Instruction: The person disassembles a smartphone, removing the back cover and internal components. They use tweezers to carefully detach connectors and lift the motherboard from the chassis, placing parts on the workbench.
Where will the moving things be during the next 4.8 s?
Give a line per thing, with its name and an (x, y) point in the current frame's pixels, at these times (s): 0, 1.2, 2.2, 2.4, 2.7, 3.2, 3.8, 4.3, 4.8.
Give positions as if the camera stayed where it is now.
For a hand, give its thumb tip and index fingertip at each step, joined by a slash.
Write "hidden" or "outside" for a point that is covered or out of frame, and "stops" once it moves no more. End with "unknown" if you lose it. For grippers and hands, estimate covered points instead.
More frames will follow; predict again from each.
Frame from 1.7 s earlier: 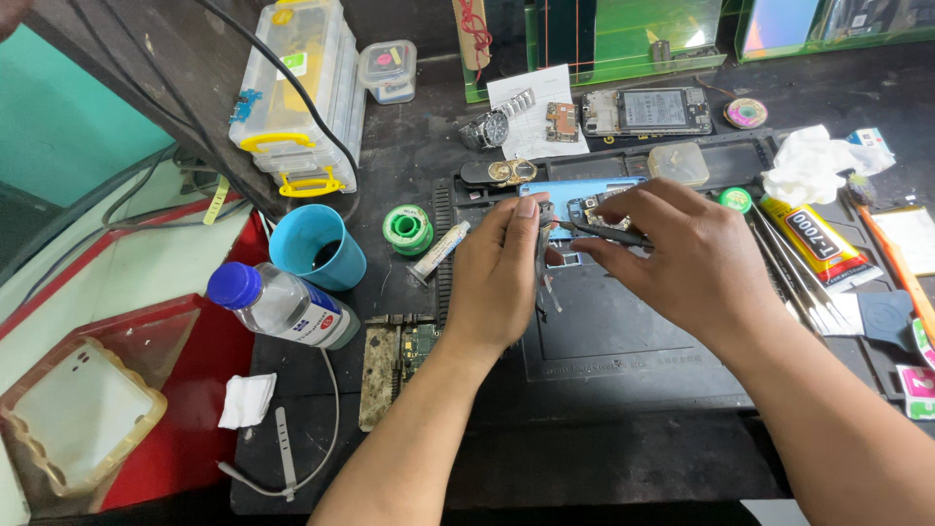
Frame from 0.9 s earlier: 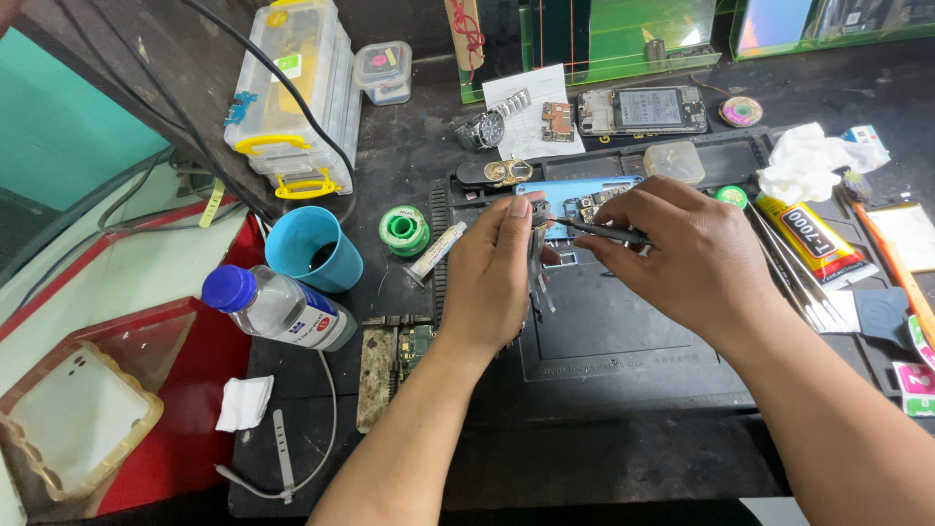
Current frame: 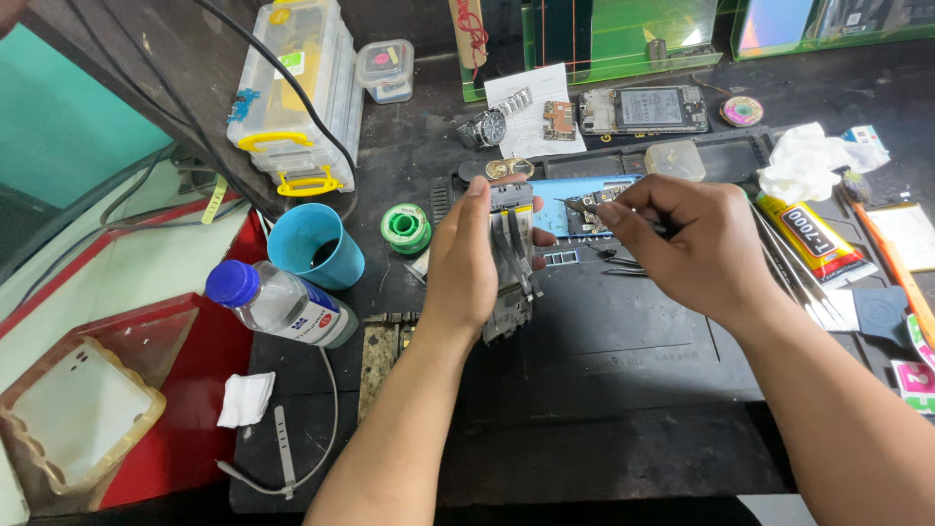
opened smartphone chassis with battery: (510, 260) (489, 248) (473, 241) (475, 241) (470, 238) (479, 239) (488, 239) (496, 243) (515, 252)
slim precision screwdriver: (617, 218) (608, 212) hidden hidden hidden (598, 339) stops
curved metal tweezers: (631, 267) (631, 267) hidden hidden hidden (624, 257) (633, 253) (602, 251) (598, 217)
left hand: (479, 182)/(524, 178) (438, 167)/(496, 162) (408, 161)/(470, 151) (411, 161)/(471, 152) (397, 168)/(472, 146) (421, 181)/(483, 150) (435, 176)/(490, 147) (441, 180)/(504, 149) (466, 188)/(536, 163)
right hand: (607, 209)/(617, 221) (593, 214)/(598, 196) (558, 204)/(557, 201) (559, 201)/(555, 197) (578, 206)/(573, 195) (616, 249)/(609, 251) (632, 257)/(634, 257) (607, 246)/(606, 253) (587, 226)/(597, 209)

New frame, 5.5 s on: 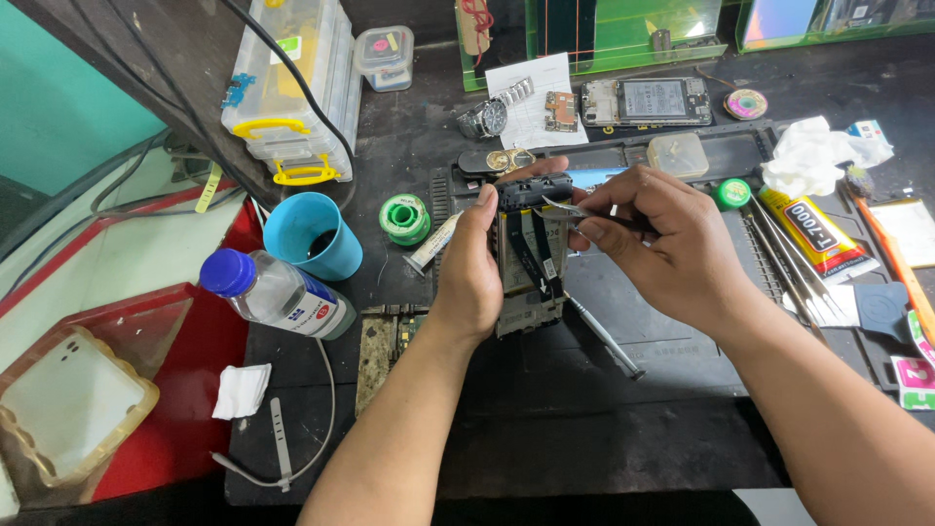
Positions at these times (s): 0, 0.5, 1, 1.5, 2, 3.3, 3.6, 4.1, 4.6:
opened smartphone chassis with battery: (532, 253) (540, 260) (546, 266) (547, 268) (554, 275) stops
curved metal tweezers: (602, 218) (595, 216) (602, 215) (628, 216) (629, 233) (621, 237) (609, 255) (600, 265) (619, 236)
left hand: (491, 187)/(561, 166) (530, 187)/(556, 180) (514, 190)/(570, 190) (513, 184)/(567, 186) (523, 193)/(588, 201) (521, 188)/(580, 204) (520, 190)/(579, 204) (517, 192)/(578, 203) (517, 199)/(579, 205)
right hand: (585, 222)/(583, 209) (581, 224)/(594, 210) (579, 222)/(597, 211) (596, 232)/(613, 196) (600, 229)/(604, 204) (593, 228)/(593, 201) (575, 236)/(594, 206) (580, 231)/(596, 207) (602, 228)/(591, 199)

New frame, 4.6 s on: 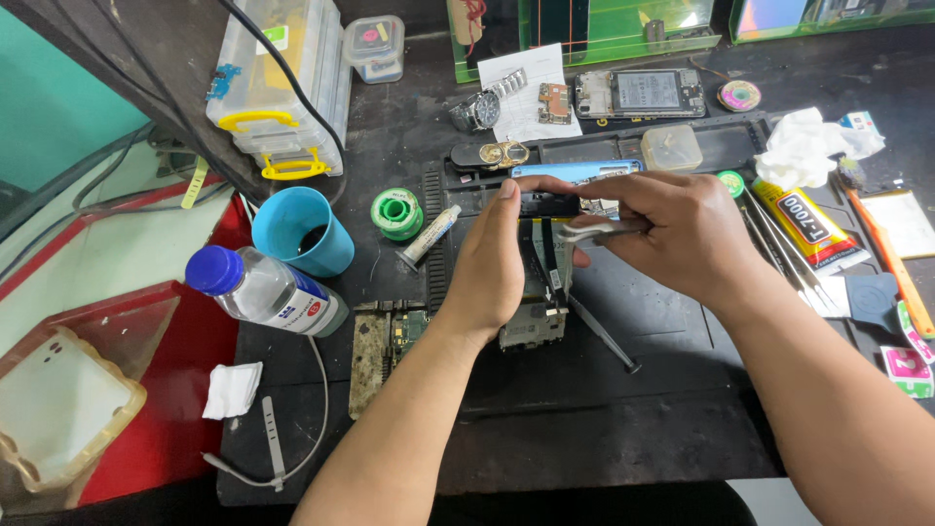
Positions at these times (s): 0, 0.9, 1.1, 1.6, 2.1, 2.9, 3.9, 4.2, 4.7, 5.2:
opened smartphone chassis with battery: (539, 270) (544, 273) (542, 267) (509, 242) (551, 248) (576, 245) (581, 249) (578, 250) (573, 247) (569, 236)
curved metal tweezers: (611, 228) (620, 228) (619, 221) (653, 187) (656, 243) (622, 219) (697, 225) (637, 253) (623, 249) (631, 217)
left hand: (508, 192)/(570, 197) (516, 186)/(578, 167) (514, 184)/(576, 165) (443, 172)/(521, 137) (499, 261)/(581, 200) (556, 219)/(596, 230) (600, 265)/(609, 209) (602, 265)/(605, 212) (589, 250)/(600, 212) (590, 239)/(595, 210)
right hand: (594, 221)/(583, 191) (586, 238)/(587, 196) (596, 220)/(587, 195) (635, 190)/(636, 168) (643, 266)/(639, 213) (583, 235)/(597, 202) (679, 233)/(665, 199) (663, 256)/(635, 236) (657, 237)/(617, 225) (629, 209)/(614, 203)

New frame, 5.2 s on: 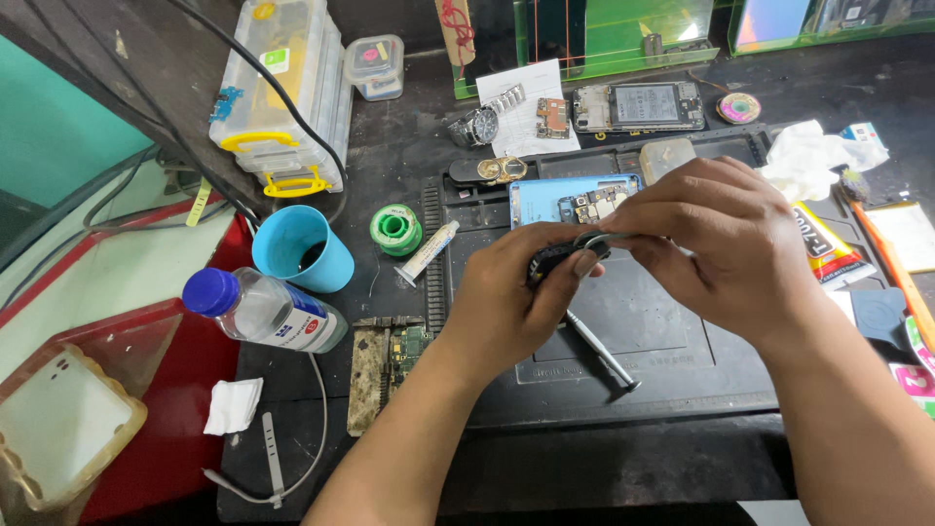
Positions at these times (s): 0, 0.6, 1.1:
curved metal tweezers: (625, 238) (592, 270) (583, 266)
left hand: (584, 260)/(591, 231) (579, 271)/(585, 232) (568, 270)/(592, 253)
right hand: (623, 230)/(609, 224) (621, 263)/(598, 256) (614, 248)/(589, 250)

